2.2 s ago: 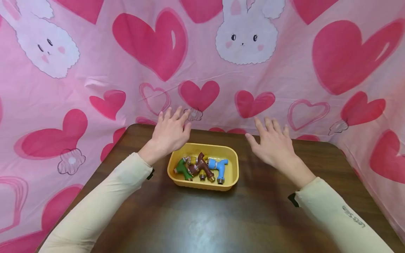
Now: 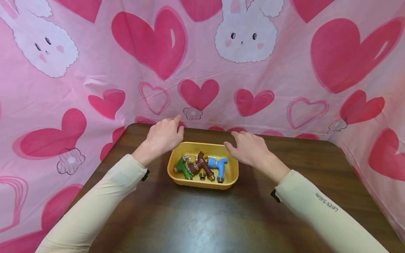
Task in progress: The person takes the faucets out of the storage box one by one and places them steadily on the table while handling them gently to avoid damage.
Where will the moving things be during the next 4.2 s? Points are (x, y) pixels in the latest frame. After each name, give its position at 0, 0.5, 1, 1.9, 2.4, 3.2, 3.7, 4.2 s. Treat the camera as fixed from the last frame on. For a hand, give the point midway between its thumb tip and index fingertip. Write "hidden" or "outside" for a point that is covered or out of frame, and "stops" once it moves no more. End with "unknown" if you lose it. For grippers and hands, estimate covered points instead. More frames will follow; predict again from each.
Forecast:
left hand: (181, 122) (179, 125) (176, 128) (173, 136) (171, 143) (171, 152) (174, 157) (175, 159)
right hand: (229, 140) (226, 144) (222, 149) (220, 155) (220, 158) (221, 160) (217, 162) (215, 163)

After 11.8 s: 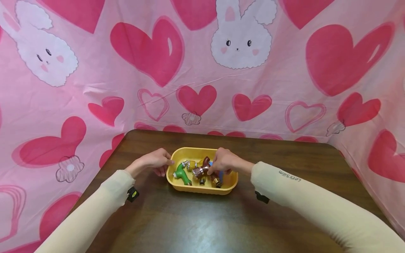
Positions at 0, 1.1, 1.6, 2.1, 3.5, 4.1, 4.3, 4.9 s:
dark red-brown faucet: (206, 169) (211, 167) (213, 167) (217, 165) (228, 163) (233, 162) (236, 162) (242, 162)
right hand: (212, 175) (217, 175) (219, 175) (222, 173) (234, 169) (240, 169) (242, 168) (248, 169)

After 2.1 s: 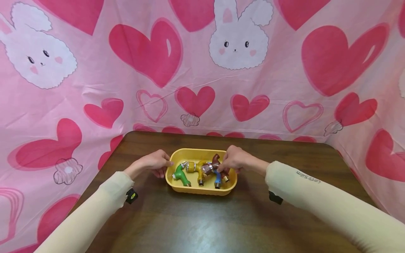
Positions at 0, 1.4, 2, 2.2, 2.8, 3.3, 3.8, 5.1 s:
dark red-brown faucet: (216, 166) (226, 163) (232, 163) (234, 162) (241, 162) (245, 160) (248, 159) (253, 159)
right hand: (221, 173) (233, 169) (239, 169) (241, 169) (247, 169) (251, 167) (253, 167) (258, 166)

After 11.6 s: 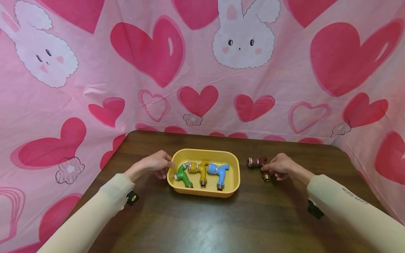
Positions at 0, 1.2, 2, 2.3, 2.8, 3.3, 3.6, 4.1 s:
right hand: (266, 173) (266, 171) (269, 168) (265, 171) (262, 172) (252, 179) (240, 190) (227, 194)

